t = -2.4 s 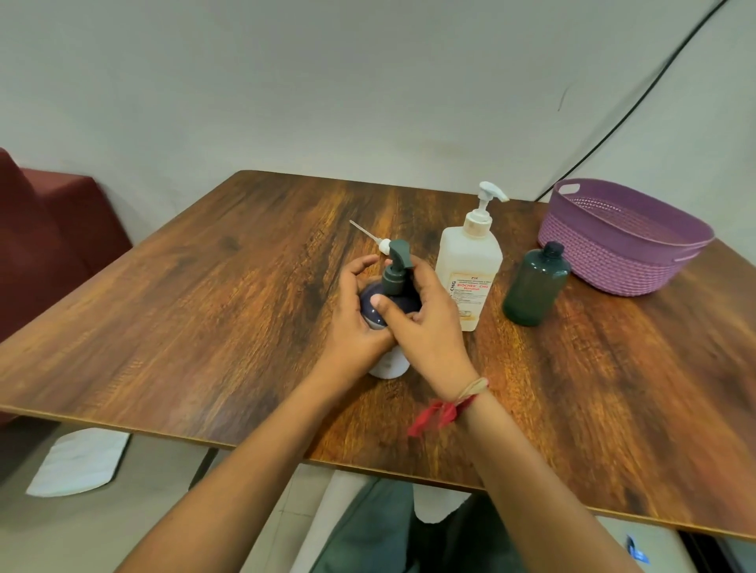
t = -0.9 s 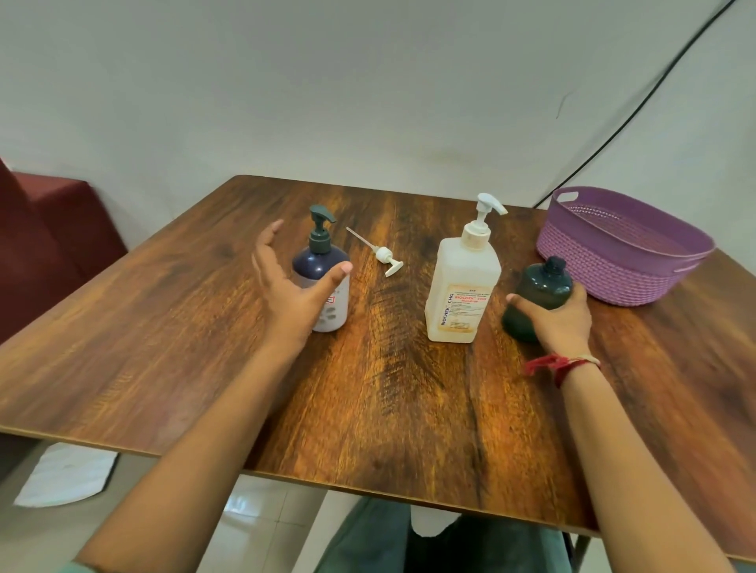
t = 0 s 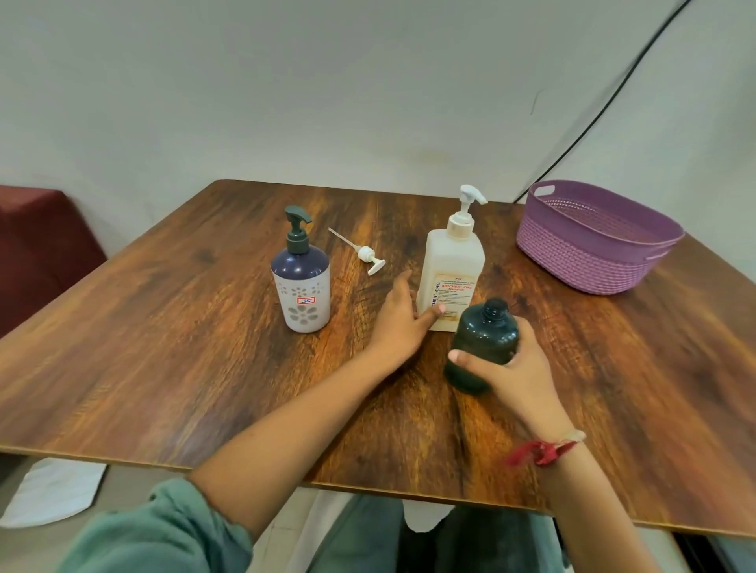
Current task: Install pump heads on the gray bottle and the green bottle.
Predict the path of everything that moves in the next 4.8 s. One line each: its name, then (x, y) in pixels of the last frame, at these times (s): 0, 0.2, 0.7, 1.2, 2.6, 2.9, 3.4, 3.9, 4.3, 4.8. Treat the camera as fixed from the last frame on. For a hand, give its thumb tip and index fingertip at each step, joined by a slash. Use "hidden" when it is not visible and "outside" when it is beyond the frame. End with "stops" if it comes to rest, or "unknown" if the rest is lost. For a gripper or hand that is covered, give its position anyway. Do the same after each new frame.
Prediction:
dark green bottle: (482, 346) (468, 342) (456, 336) (455, 335) (427, 341) (428, 342) (431, 343) (435, 343) (436, 343) (430, 346)
white pump head with tube: (366, 254) (366, 254) (360, 245) (382, 266) (382, 164) (404, 191) (434, 262) (438, 295) stops
left hand: (445, 302)/(410, 268) (448, 296)/(416, 265) (384, 257)/(374, 236) (370, 262)/(375, 254) (382, 166)/(396, 175) (407, 193)/(418, 201) (443, 276)/(439, 257) (442, 305)/(435, 286) (461, 296)/(434, 283) (438, 293)/(440, 285)
right hand: (450, 352)/(491, 312) (435, 350)/(477, 308) (424, 349)/(465, 302) (422, 351)/(464, 302) (393, 359)/(430, 305) (394, 358)/(432, 304) (395, 359)/(433, 305) (405, 360)/(433, 307) (404, 362)/(433, 305) (398, 358)/(433, 306)

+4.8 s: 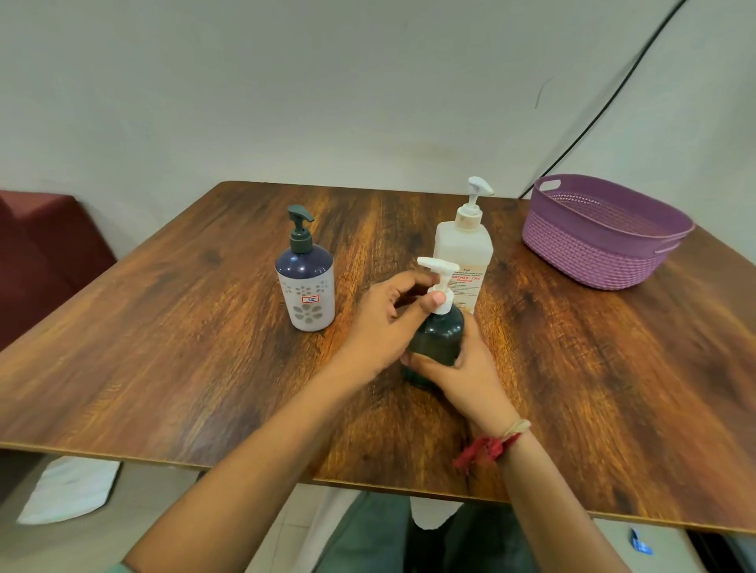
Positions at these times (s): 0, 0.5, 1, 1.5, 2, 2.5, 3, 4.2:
left hand: (442, 290)/(444, 283) (457, 284)/(438, 274) (460, 290)/(444, 272) (422, 310)/(446, 278) (445, 306)/(451, 275) (442, 293)/(449, 277) (443, 295)/(443, 268) (454, 330)/(433, 275)
right hand: (403, 356)/(437, 304) (405, 361)/(435, 306) (405, 357)/(437, 303) (401, 356)/(437, 303) (401, 356)/(438, 303) (399, 356)/(436, 306) (402, 355)/(436, 304) (455, 312)/(467, 253)

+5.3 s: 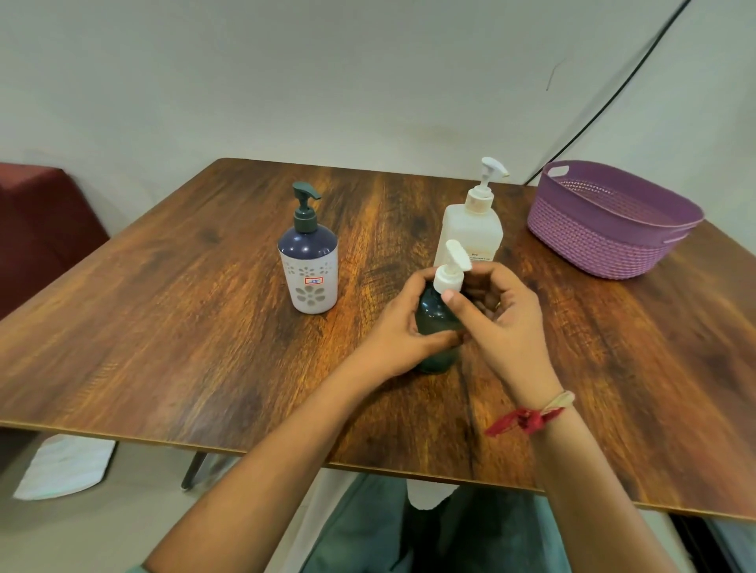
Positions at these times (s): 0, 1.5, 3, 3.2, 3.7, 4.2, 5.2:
right hand: (444, 294)/(453, 266) (414, 294)/(454, 267) (439, 284)/(449, 259) (427, 281)/(458, 277) (444, 285)/(445, 261) (408, 291)/(444, 260) (425, 287)/(450, 270)

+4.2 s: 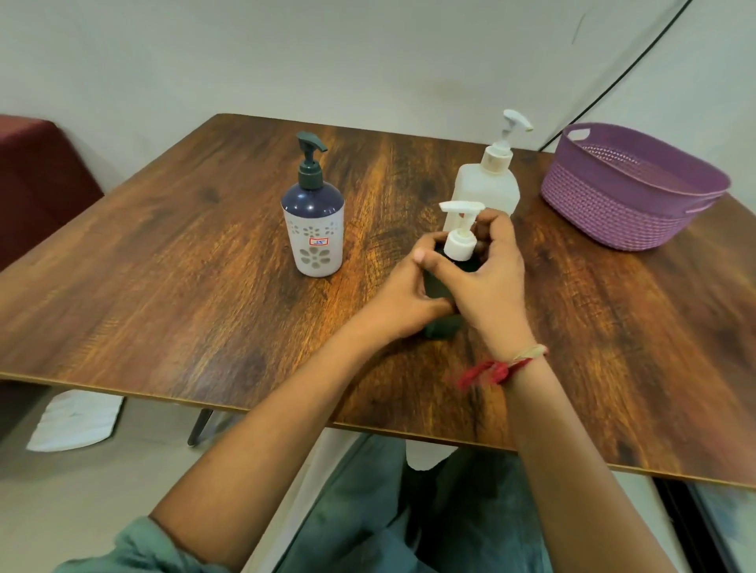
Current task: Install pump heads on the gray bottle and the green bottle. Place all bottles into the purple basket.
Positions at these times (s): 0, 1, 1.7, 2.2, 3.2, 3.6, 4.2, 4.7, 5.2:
dark green bottle: (444, 293) (447, 294) (443, 293) (445, 293) (446, 284) (419, 265) (407, 259) stops
white pump head with tube: (461, 237) (464, 240) (461, 240) (462, 238) (462, 234) (422, 211) (416, 204) stops
left hand: (462, 301)/(455, 242) (460, 299)/(452, 244) (461, 298)/(454, 243) (468, 298)/(453, 241) (470, 286)/(454, 233) (454, 254)/(421, 210) (525, 282)/(525, 232) (592, 243)/(585, 176) (587, 237)/(572, 189)
right hand: (417, 253)/(456, 221) (435, 249)/(463, 232) (426, 247)/(459, 228) (433, 247)/(463, 234) (442, 243)/(449, 219) (455, 252)/(455, 223) (528, 245)/(517, 244) (603, 199)/(615, 187) (637, 191)/(637, 186)

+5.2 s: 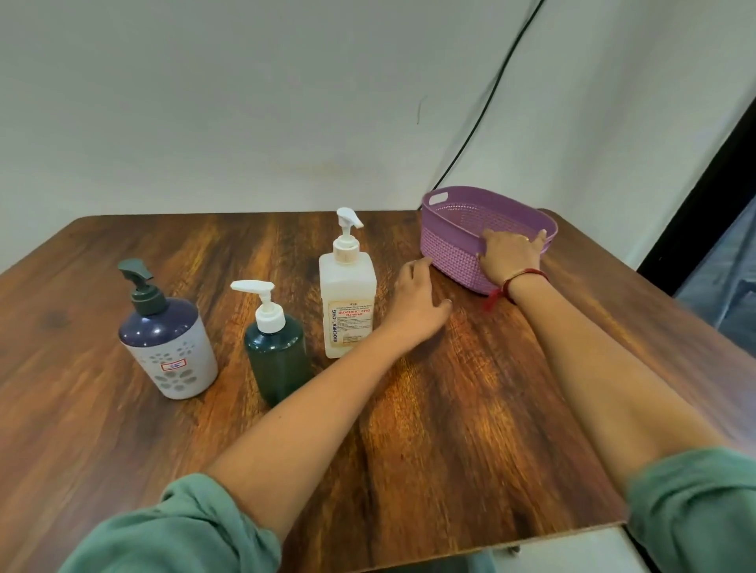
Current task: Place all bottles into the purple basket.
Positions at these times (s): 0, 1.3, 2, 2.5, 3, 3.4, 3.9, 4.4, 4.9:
white rectangular pump bottle: (348, 304) (348, 304) (332, 303) (399, 204) (455, 295) (444, 305) (443, 309) (400, 331) (400, 331)
purple woven plastic basket: (486, 240) (458, 381) (457, 386) (440, 345) (389, 320) (386, 321) (382, 326) (361, 338) (361, 338)
left hand: (451, 299)/(430, 256) (409, 342)/(410, 343) (436, 418)/(402, 356) (454, 371)/(425, 350) (426, 347)/(408, 331) (421, 354)/(413, 326) (421, 356)/(408, 317) (250, 380)/(203, 332) (209, 350)/(101, 313)
right hand: (487, 246)/(487, 241) (386, 336)/(404, 352) (331, 300)/(332, 257) (399, 168)/(444, 110) (443, 291)/(452, 235) (432, 312)/(436, 260) (432, 303)/(452, 243) (346, 331)/(363, 299) (267, 360)/(290, 296)

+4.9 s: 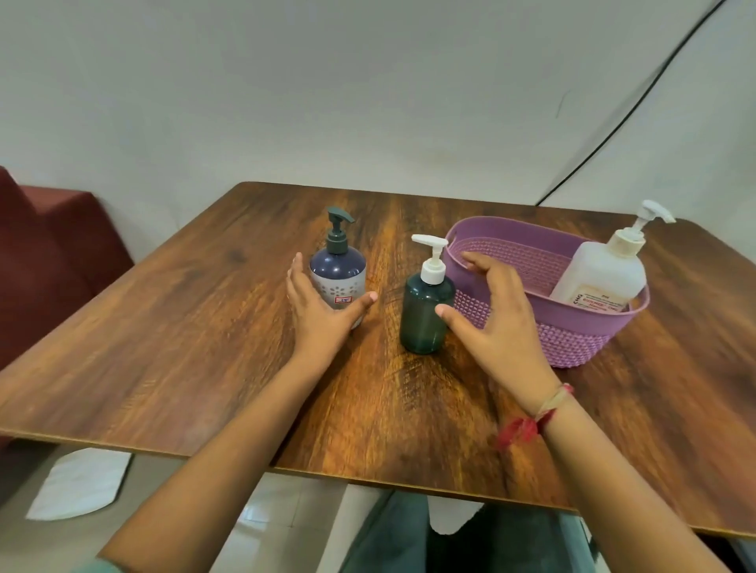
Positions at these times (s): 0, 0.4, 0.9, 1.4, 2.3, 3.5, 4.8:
gray and navy pump bottle: (339, 284) (337, 284) (338, 286) (338, 284) (338, 284) (338, 285) (484, 219)
dark green bottle: (426, 313) (426, 313) (426, 314) (432, 296) (514, 265) (519, 280) (524, 281)
white pump head with tube: (433, 263) (433, 263) (434, 264) (452, 240) (534, 218) (532, 240) (533, 249)
left hand: (375, 292)/(298, 250) (366, 288)/(316, 253) (368, 289)/(320, 254) (367, 288)/(320, 252) (366, 288)/(320, 251) (366, 290)/(320, 253) (507, 226)/(475, 183)
right hand: (439, 303)/(463, 253) (428, 308)/(453, 254) (401, 316)/(440, 262) (410, 290)/(449, 249) (494, 265)/(525, 230) (516, 247)/(534, 239) (664, 239)/(688, 215)

